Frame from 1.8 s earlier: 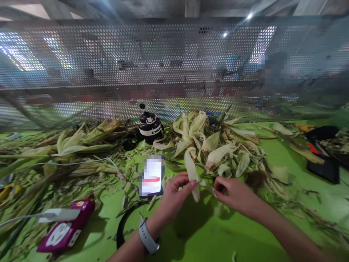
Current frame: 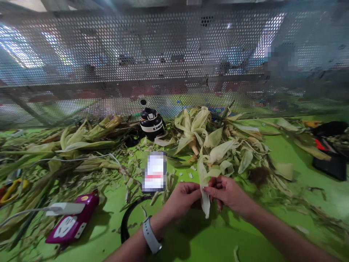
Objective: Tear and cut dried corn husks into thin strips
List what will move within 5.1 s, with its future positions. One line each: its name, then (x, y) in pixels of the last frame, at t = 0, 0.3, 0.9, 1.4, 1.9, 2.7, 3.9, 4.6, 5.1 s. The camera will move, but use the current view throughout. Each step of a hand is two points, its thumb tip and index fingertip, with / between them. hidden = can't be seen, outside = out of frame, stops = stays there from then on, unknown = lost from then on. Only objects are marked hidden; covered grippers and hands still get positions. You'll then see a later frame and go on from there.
pale green corn husk bunch: (204, 186) (206, 188) (212, 199) (194, 170) (196, 172) (212, 189) (208, 180) (201, 188) (205, 194)
thin corn husk strip: hidden hidden hidden hidden (229, 181) (218, 195) hidden hidden hidden
left hand: (212, 191)/(211, 201) (214, 193)/(216, 201) (214, 209)/(214, 214) (194, 181)/(195, 181) (200, 180)/(196, 177) (210, 194)/(209, 194) (202, 190)/(203, 188) (198, 187)/(194, 167) (200, 182)/(203, 183)
right hand: (203, 191)/(209, 189) (202, 190)/(211, 191) (208, 184)/(211, 184) (228, 166)/(224, 163) (222, 173)/(222, 174) (208, 203)/(210, 202) (224, 172)/(223, 175) (204, 197)/(205, 207) (201, 201)/(200, 207)

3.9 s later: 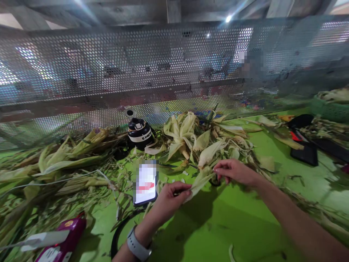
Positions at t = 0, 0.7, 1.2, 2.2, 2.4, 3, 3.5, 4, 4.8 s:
pale green corn husk bunch: (200, 182) (191, 192) (196, 197) (201, 200) (201, 196) (204, 185) (205, 179) (206, 184) (180, 172)
left hand: (193, 193)/(195, 191) (188, 191)/(183, 171) (190, 186)/(194, 186) (209, 206)/(210, 204) (205, 209)/(209, 206) (201, 197)/(203, 210) (196, 192)/(202, 204) (203, 201)/(208, 213) (182, 180)/(184, 184)
right hand: (213, 173)/(213, 175) (195, 200)/(198, 211) (192, 205)/(193, 211) unknown

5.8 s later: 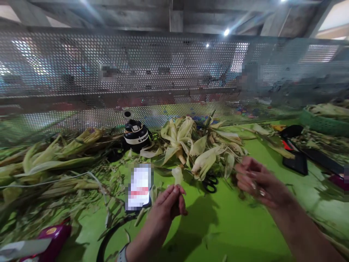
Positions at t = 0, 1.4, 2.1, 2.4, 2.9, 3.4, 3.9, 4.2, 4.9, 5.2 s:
pale green corn husk bunch: (178, 178) (188, 190) (189, 193) (196, 203) (227, 260) (217, 174) (204, 177) (201, 175) (211, 193) (204, 190)
left hand: (181, 186)/(185, 194) (193, 199)/(194, 209) (195, 205)/(201, 215) (198, 218)/(199, 234) (223, 261)/outside (200, 175)/(202, 175) (195, 189)/(188, 197) (186, 190)/(186, 200) (192, 189)/(193, 199) (186, 184)/(187, 190)
right hand: (243, 175)/(242, 170) (196, 199)/(198, 203) (196, 197)/(201, 202) (201, 205)/(206, 205) (197, 231)/(199, 228) (217, 174)/(208, 194) (194, 203)/(207, 215) (198, 203)/(204, 211) (199, 200)/(202, 211) (194, 201)/(197, 212)

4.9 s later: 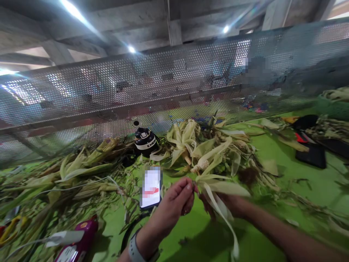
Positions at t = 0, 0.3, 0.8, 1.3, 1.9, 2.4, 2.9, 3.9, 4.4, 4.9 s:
pale green corn husk bunch: (213, 189) (208, 187) (202, 181) (200, 184) (196, 187) (198, 183) (194, 191) (195, 195) stops
left hand: (193, 185)/(196, 195) (190, 182)/(192, 188) (190, 182)/(193, 186) (189, 188)/(193, 188) (194, 199)/(190, 186) (198, 200)/(204, 201) (196, 207)/(199, 215) (202, 224)/(204, 228) (198, 215)/(201, 220) (205, 218)/(200, 229)
right hand: (202, 196)/(207, 207) (198, 197)/(202, 208) (191, 200)/(190, 193) (187, 204)/(187, 195) (196, 203)/(203, 209) (201, 196)/(207, 204) (198, 204)/(210, 202) (205, 209)/(196, 203) (208, 196)/(203, 194) (198, 197)/(192, 198)

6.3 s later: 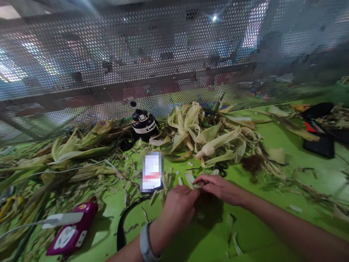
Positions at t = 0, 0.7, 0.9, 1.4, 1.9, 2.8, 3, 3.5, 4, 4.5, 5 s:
left hand: (192, 199)/(199, 194) (196, 193)/(199, 194) (198, 196)/(202, 195) (198, 193)/(201, 195) (197, 194)/(201, 195) (199, 197)/(202, 198) (196, 193)/(200, 196) (196, 189)/(198, 193) (194, 185)/(194, 189) (196, 181)/(194, 178) (198, 185)/(195, 178)
right hand: (203, 188)/(193, 187) (209, 192)/(200, 188) (209, 196)/(199, 195) (212, 196)/(202, 197) (209, 192)/(203, 194) (212, 194)/(208, 195) (214, 197)/(210, 199) (210, 196)/(212, 203) (205, 195)/(214, 200) (207, 184)/(215, 190) (201, 184)/(210, 195)

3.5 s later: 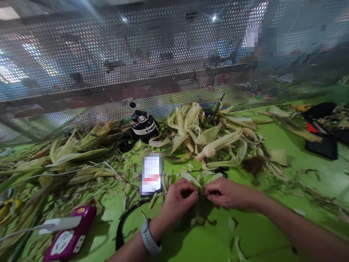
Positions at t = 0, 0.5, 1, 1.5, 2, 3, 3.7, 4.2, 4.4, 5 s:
pale green corn husk bunch: (201, 186) (201, 184) (199, 187) (198, 189) (200, 184) (198, 179) (198, 182) (198, 178) (197, 176) (196, 181)
left hand: (196, 192)/(199, 196) (194, 187)/(195, 192) (197, 183)/(194, 180) (199, 188)/(195, 181) (196, 184)/(194, 179) (194, 180)/(185, 183) (198, 185)/(191, 185) (196, 186)/(191, 179) (194, 187)/(199, 190) (202, 186)/(201, 199)
right hand: (211, 199)/(213, 206) (206, 198)/(215, 203) (208, 187)/(216, 192) (202, 187)/(211, 199) (207, 177)/(211, 187) (201, 199)/(206, 205) (203, 202)/(204, 205) (202, 191)/(206, 196) (202, 190)/(206, 196) (201, 202)/(207, 210)

